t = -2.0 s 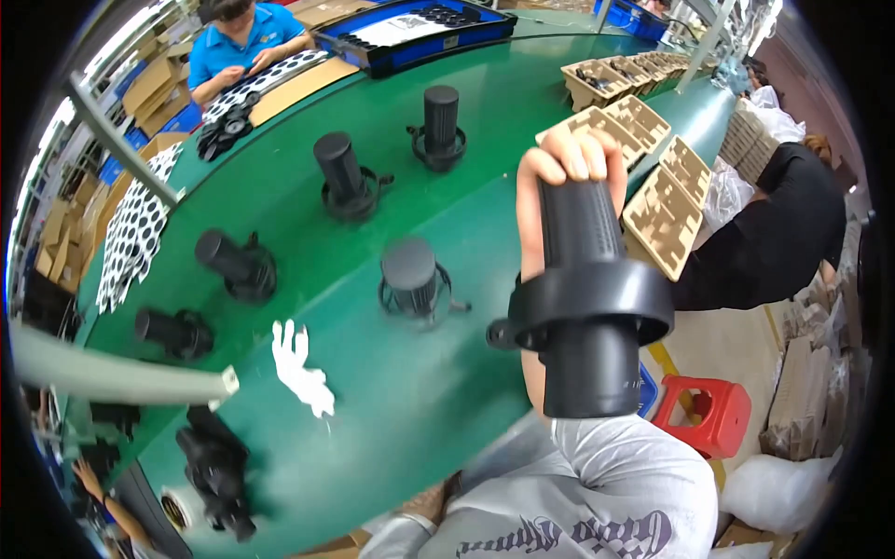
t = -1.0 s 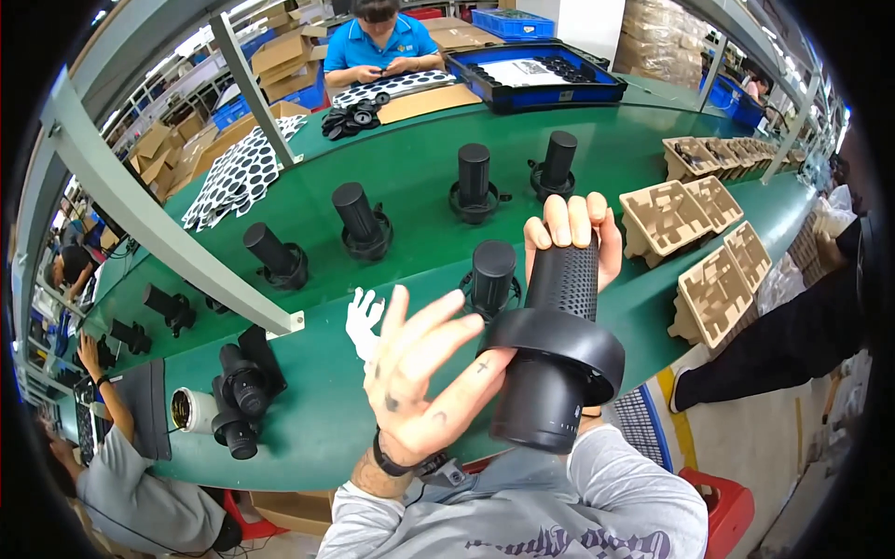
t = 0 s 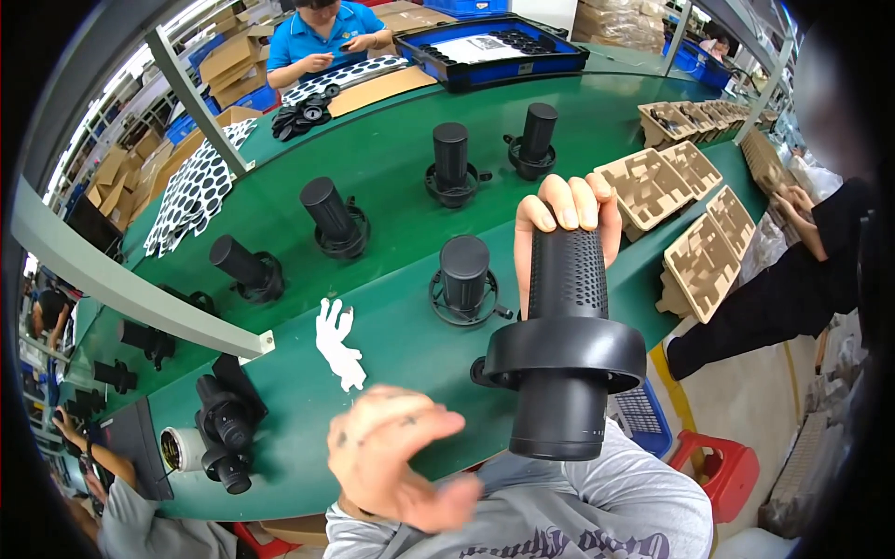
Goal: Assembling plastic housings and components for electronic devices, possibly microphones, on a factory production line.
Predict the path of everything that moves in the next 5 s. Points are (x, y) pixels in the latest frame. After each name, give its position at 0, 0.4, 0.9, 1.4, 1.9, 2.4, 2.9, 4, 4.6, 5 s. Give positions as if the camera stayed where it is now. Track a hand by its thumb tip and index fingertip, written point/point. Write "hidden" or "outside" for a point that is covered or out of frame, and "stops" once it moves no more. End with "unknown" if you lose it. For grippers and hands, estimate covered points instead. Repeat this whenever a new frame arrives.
black microphone with shock mount: (564, 342) (541, 338) (498, 338) (553, 360) (591, 327) (582, 263) (612, 305) (572, 359) (464, 348) (491, 333)
left hand: (490, 457)/(454, 419) (550, 438)/(520, 412) (510, 445)/(524, 449) (554, 489)/(582, 476) (449, 532)/(445, 537) outside/(310, 555) outside/(289, 558) (502, 457)/(544, 404) (393, 444)/(528, 376) (449, 446)/(538, 367)
right hand: (618, 196)/(607, 197) (611, 192)/(580, 169) (532, 199)/(492, 220) (611, 211)/(586, 251) (672, 216)/(643, 238) (602, 211)/(604, 223) (691, 185)/(669, 221) (682, 95)/(635, 193) (450, 55)/(449, 157) (500, 72)/(468, 146)

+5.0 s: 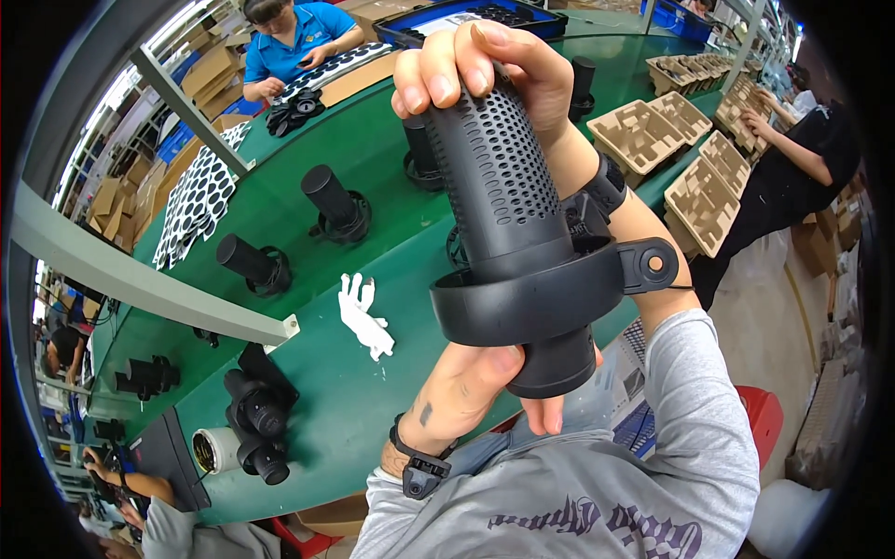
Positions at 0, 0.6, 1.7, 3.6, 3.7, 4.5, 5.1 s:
black microphone with shock mount: (520, 252) (293, 385) (304, 404) stops
black microphone with shock mount: (424, 154) (424, 154) (424, 154) (480, 233) (479, 233) (490, 242) (467, 241)
black microphone with shock mount: (580, 88) (580, 88) (581, 105) (541, 343) (541, 343) (544, 335) (529, 332)
left hand: (502, 342)/(565, 291) (323, 413)/(309, 407) (335, 477)/(307, 469) (478, 341)/(492, 349) (487, 337)/(503, 350) (514, 347)/(433, 294) (493, 338)/(425, 270)
right hand: (500, 30)/(482, 88) (597, 61)/(611, 38) (559, 75)/(517, 56) (584, 152)/(501, 120) (582, 154)/(499, 123) (571, 150)/(488, 119) (524, 138)/(451, 133)

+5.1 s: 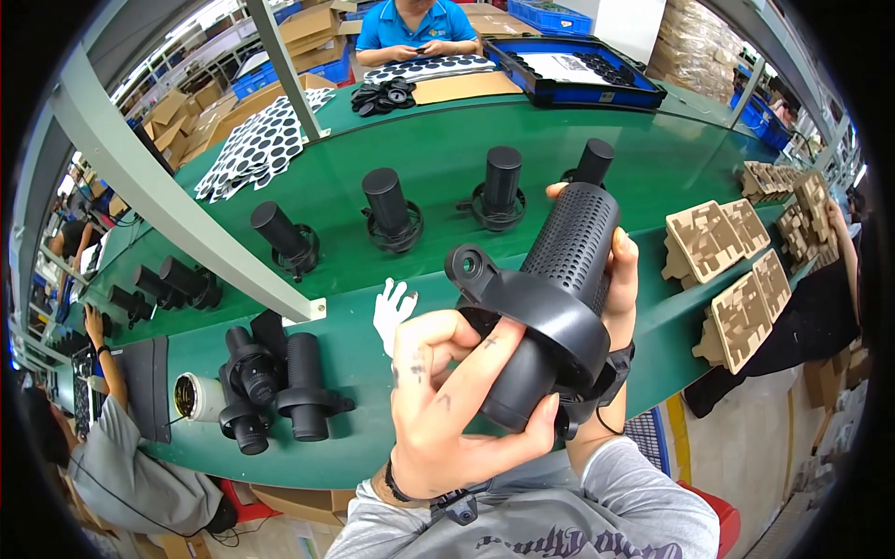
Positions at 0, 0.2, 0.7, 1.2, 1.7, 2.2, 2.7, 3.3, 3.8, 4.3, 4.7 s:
black microphone with shock mount: (552, 307) (549, 308) (556, 311) (545, 300) (560, 322) (581, 307) (569, 303) (574, 308) (613, 312) (708, 262) (627, 275)
black microphone with shock mount: (575, 408) (572, 409) (580, 418) (575, 409) hidden hidden hidden hidden (531, 345) (576, 320) (363, 259)
left hand: (541, 404)/(507, 324) (539, 398)/(506, 314) (557, 409)/(515, 340) (545, 393)/(501, 334) (537, 416)/(586, 422) (569, 415)/(542, 371) (550, 403)/(504, 330) (558, 421)/(598, 436) (494, 507)/(535, 510) (554, 388)/(513, 276) (329, 308)/(278, 257)
right hand: (631, 225)/(555, 187) (628, 228)/(557, 186) (639, 232)/(569, 174) (626, 222)/(562, 170) (659, 245)/(560, 172) (673, 244)/(588, 186) (660, 237)/(580, 174) (672, 251)/(590, 173) (674, 249)/(619, 185) (677, 241)/(659, 180) (670, 287)/(695, 182)

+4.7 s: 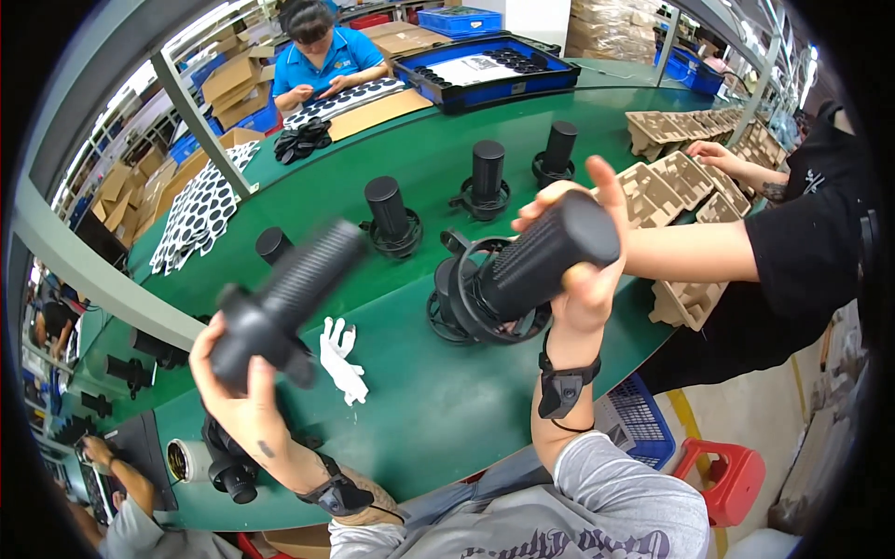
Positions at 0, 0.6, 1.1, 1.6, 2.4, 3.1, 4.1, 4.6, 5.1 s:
black microphone with shock mount: (529, 268) (474, 335) (495, 280) (467, 305) hidden hidden hidden hidden hidden
black microphone with shock mount: (284, 307) (271, 259) (316, 262) (421, 291) (441, 308) (433, 314) (501, 284) stops
black microphone with shock mount: (555, 155) (555, 155) (555, 155) (555, 155) (555, 155) (555, 155) (555, 155) (595, 154) (551, 165)
left hand: (262, 356)/(214, 319) (270, 321)/(292, 284) (287, 339)/(366, 281) (428, 383)/(341, 338) (449, 398)/(380, 359) (434, 391)/(347, 346) (341, 340)/(315, 300) (343, 343)/(335, 318) (364, 354)/(368, 333)
right hand: (564, 273)/(587, 153) (472, 349)/(441, 246) (495, 279)/(484, 222) (536, 207)/(489, 169) (499, 196)/(443, 201) (522, 201)/(458, 184) (533, 237)/(516, 194) (595, 137)/(600, 125) (580, 159)/(546, 125)

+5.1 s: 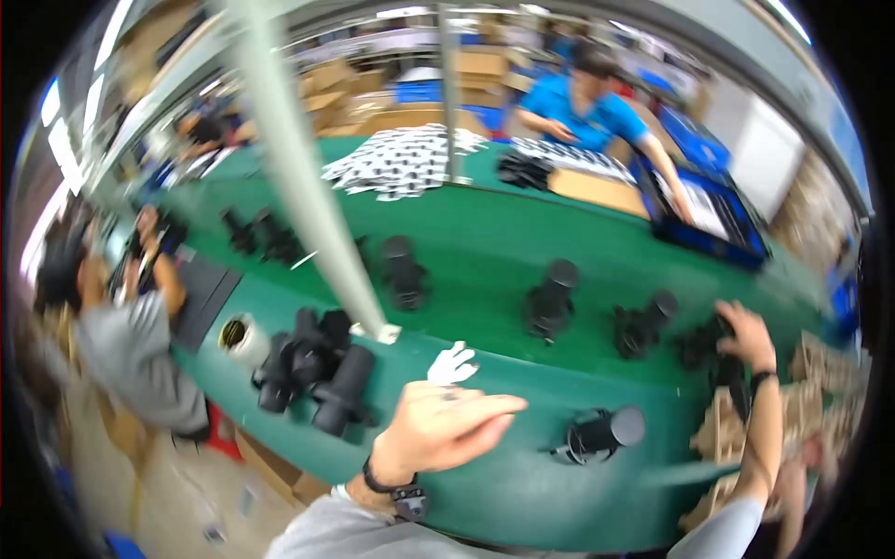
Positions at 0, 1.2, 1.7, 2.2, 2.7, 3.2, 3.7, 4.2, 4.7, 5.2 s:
black microphone with shock mount: (645, 324) (511, 409) (532, 420) (525, 427) (519, 408) (517, 397) (544, 376) (528, 394) (492, 374) (509, 412)
black microphone with shock mount: (703, 342) (542, 490) (527, 513) (513, 517) (513, 496) (524, 480) (525, 459) (521, 465) (525, 459) (504, 475)
left hand: (489, 412)/(508, 401) (477, 473)/(429, 422) (484, 480)/(501, 492) (461, 483)/(486, 519) (450, 456)/(464, 440) (463, 432)/(432, 395) (454, 344)/(482, 390) (467, 333)/(494, 346) (409, 383)/(390, 325) (435, 468)/(436, 482)
right hand: (724, 347)/(718, 302) (623, 386)/(573, 335) (637, 377)/(585, 329) (619, 393)/(575, 335) (631, 396)/(597, 329) (639, 382)/(586, 363) (636, 388)/(599, 354) (526, 460)/(589, 367) (565, 438)/(592, 341) (602, 396)/(578, 321)

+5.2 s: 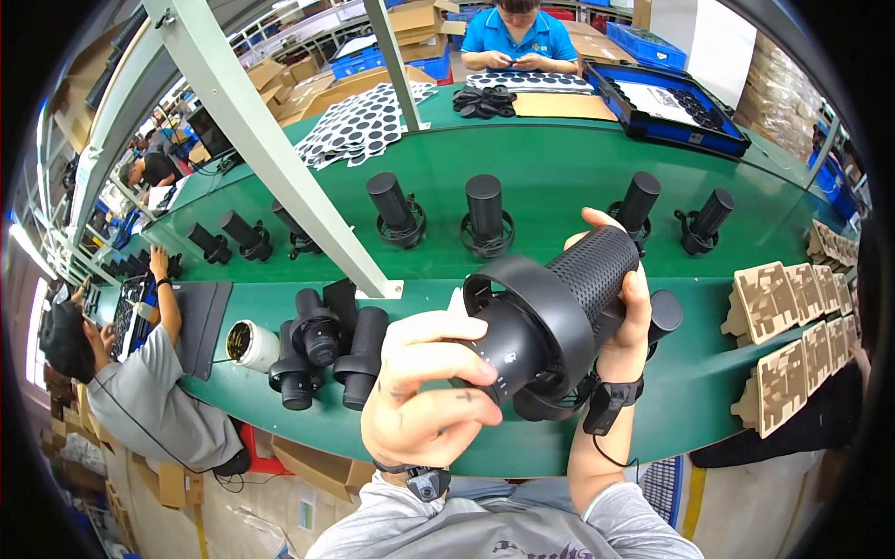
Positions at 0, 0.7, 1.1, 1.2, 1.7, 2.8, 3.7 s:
black microphone with shock mount: (545, 314) (568, 313) (531, 265) (536, 259) hidden hidden hidden
black microphone with shock mount: (557, 389) (562, 353) (564, 334) (568, 332) (577, 337) (615, 332) (597, 335)
left hand: (484, 397)/(492, 406) (530, 424)/(546, 428) (522, 319)/(498, 236) (531, 313)/(518, 248) (527, 329)/(530, 289) (556, 401)/(575, 343) (561, 408)/(539, 309)
right hand: (634, 274)/(586, 213) (659, 276)/(603, 207) (594, 255)/(593, 212) (618, 244)/(604, 214) (648, 245)/(639, 248) (708, 264)/(677, 242) (699, 288)/(683, 269)

